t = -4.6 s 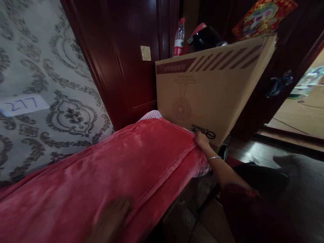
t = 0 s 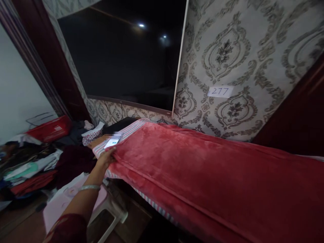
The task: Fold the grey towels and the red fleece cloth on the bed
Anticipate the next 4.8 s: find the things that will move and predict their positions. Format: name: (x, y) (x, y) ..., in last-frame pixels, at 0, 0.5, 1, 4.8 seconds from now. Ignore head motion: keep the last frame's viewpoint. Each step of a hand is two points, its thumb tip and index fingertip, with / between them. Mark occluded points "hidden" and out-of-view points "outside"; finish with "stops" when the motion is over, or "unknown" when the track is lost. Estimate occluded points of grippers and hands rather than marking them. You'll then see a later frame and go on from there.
red fleece cloth: (228, 179) (215, 173) (213, 169) (225, 173)
left hand: (117, 148)/(115, 150) (116, 153)/(115, 152) (147, 149)/(147, 140) (189, 146)/(188, 137)

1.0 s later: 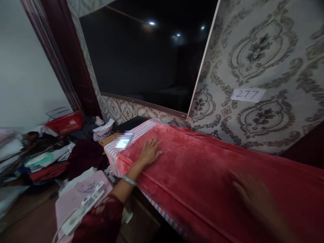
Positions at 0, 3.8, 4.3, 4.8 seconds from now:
red fleece cloth: (238, 184) (250, 190) (239, 183) (237, 190)
left hand: (159, 152)/(158, 142) (206, 154)/(204, 143) (169, 148)/(167, 141) (142, 155)/(140, 148)

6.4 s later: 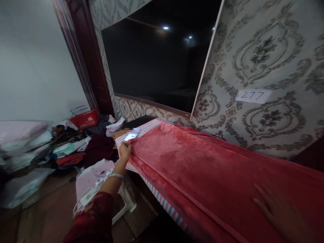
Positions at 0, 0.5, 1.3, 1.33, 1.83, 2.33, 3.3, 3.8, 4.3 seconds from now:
red fleece cloth: (235, 186) (246, 192) (270, 206) (270, 206) (271, 202) (277, 207) (276, 208) (269, 205) (269, 206)

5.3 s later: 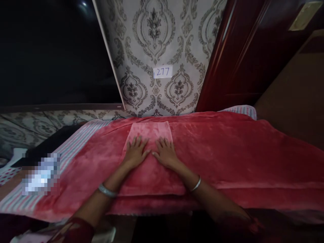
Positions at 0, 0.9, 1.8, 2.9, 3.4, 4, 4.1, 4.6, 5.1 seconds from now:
red fleece cloth: (197, 154) (201, 157) (187, 146) (152, 147) (163, 148) (170, 156) (168, 155) (166, 154) (157, 151)
left hand: (147, 147)/(145, 136) (150, 175)/(148, 158) (120, 184)/(110, 174) (74, 197)/(71, 183) (130, 189)/(132, 169) (127, 182)/(130, 168) (127, 180)/(130, 167) (162, 176)/(164, 162) (170, 170)/(173, 158)
right hand: (153, 151)/(156, 139) (158, 180)/(159, 162) (137, 135)/(125, 133) (117, 141)/(113, 137) (129, 135)/(131, 129) (162, 138)/(162, 131) (175, 139)/(175, 132) (241, 155)/(240, 147) (279, 156)/(283, 158)

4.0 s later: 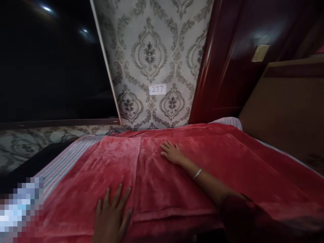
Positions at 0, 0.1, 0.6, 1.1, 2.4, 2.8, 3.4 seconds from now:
red fleece cloth: (170, 172) (168, 171) (166, 170) (155, 168) (164, 157) (166, 158) (170, 160)
left hand: (125, 208)/(128, 190) (124, 205)/(127, 189) (163, 197)/(164, 179) (172, 189)/(173, 174) unknown
right hand: (161, 153)/(160, 145) (174, 153)/(172, 146) (237, 165)/(235, 158) (270, 165)/(274, 166) (266, 165)/(270, 167) (269, 164)/(270, 163) (270, 151)/(265, 152)

